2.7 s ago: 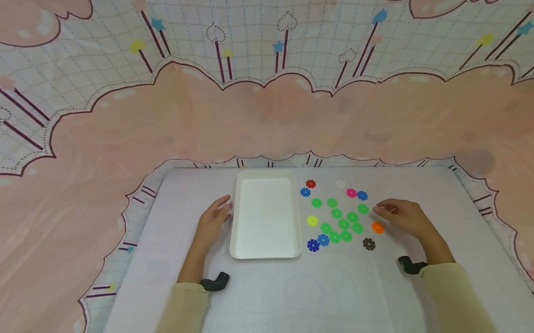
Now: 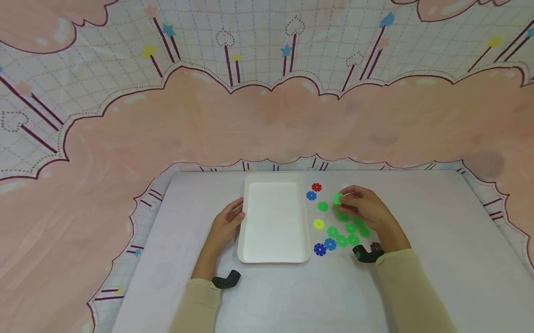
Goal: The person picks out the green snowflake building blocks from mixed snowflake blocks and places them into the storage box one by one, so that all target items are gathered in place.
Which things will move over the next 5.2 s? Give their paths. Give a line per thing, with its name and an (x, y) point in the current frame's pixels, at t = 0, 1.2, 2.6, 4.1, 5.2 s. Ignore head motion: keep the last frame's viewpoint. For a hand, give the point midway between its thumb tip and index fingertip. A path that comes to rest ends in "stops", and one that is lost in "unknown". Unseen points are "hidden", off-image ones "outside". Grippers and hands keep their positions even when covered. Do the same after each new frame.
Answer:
green snowflake block: (339, 199) (307, 193) (272, 191) (259, 194) (258, 195)
right hand: (333, 196) (303, 191) (268, 189) (257, 194) (256, 195)

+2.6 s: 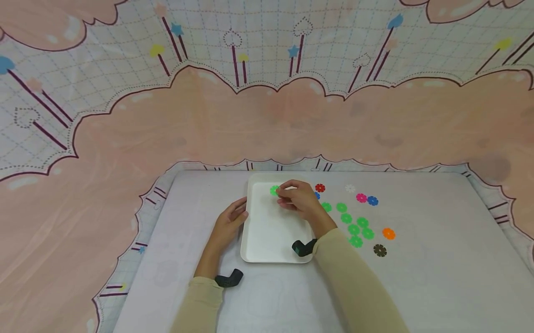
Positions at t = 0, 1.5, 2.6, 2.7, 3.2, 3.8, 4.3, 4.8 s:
green snowflake block: (275, 191) (263, 193) stops
right hand: (272, 189) (260, 194) stops

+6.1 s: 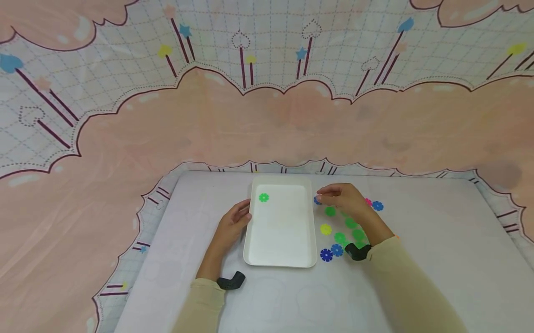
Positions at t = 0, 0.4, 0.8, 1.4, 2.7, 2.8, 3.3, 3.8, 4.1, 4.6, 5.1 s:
green snowflake block: (330, 212) (330, 212) (330, 212) (331, 211) (328, 209) (327, 208) (323, 198) (311, 193) (303, 193) (289, 192) (283, 194)
right hand: (311, 196) (326, 200) (325, 206) (324, 209) (323, 205) (322, 204) (315, 195) (306, 190) (297, 190) (283, 190) (277, 193)

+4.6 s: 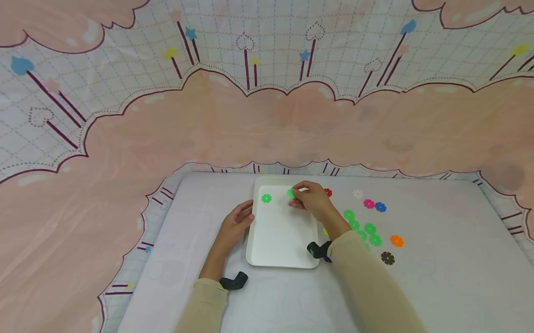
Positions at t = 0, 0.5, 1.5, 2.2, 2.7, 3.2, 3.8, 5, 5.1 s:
green snowflake block: (292, 193) (286, 195) (278, 198) stops
right hand: (286, 191) (280, 194) (275, 198) stops

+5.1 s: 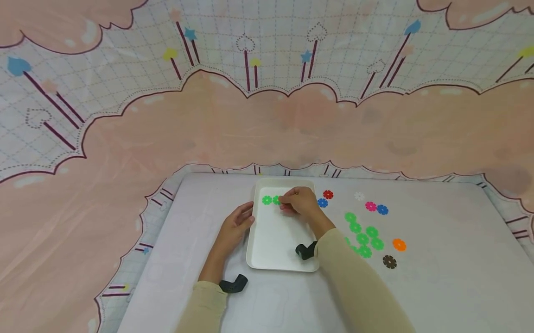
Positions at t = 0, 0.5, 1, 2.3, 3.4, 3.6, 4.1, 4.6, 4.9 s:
green snowflake block: (350, 216) (350, 216) (350, 216) (350, 216) (351, 216) (351, 215) (350, 215) (342, 214) (338, 212)
right hand: (276, 197) (290, 195) (319, 198) (342, 216) (345, 214) (346, 213) (345, 211) (336, 210) (332, 208)

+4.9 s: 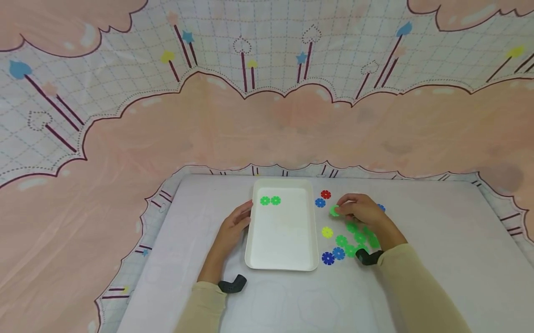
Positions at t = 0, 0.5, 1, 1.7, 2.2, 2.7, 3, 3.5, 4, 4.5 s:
green snowflake block: (335, 211) (320, 201) (302, 199) (280, 197) (270, 205) (264, 211) stops
right hand: (330, 208) (315, 199) (297, 196) (275, 196) (267, 202) (262, 209) stops

